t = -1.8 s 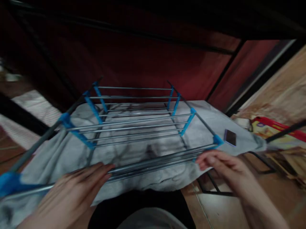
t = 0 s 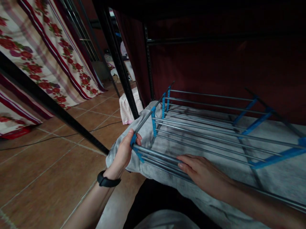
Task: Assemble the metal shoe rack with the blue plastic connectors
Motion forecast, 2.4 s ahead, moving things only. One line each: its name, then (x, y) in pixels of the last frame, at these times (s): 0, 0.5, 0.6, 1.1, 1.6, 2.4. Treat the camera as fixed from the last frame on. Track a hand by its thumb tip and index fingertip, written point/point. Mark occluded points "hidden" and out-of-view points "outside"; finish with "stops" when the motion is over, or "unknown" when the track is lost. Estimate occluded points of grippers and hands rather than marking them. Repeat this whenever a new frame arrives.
right hand: (180, 166)/(174, 167) (182, 165)/(176, 169) (181, 165)/(176, 169) (180, 162)/(186, 173) (179, 162)/(178, 165) (179, 124)/(178, 122)

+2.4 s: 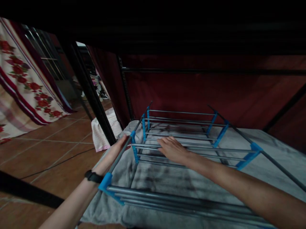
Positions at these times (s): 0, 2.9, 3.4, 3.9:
metal shoe rack with blue connectors: (184, 156) (178, 151) stops
right hand: (160, 149)/(159, 146) (283, 140)/(270, 141) (266, 210)/(258, 202) (271, 226)/(261, 215)

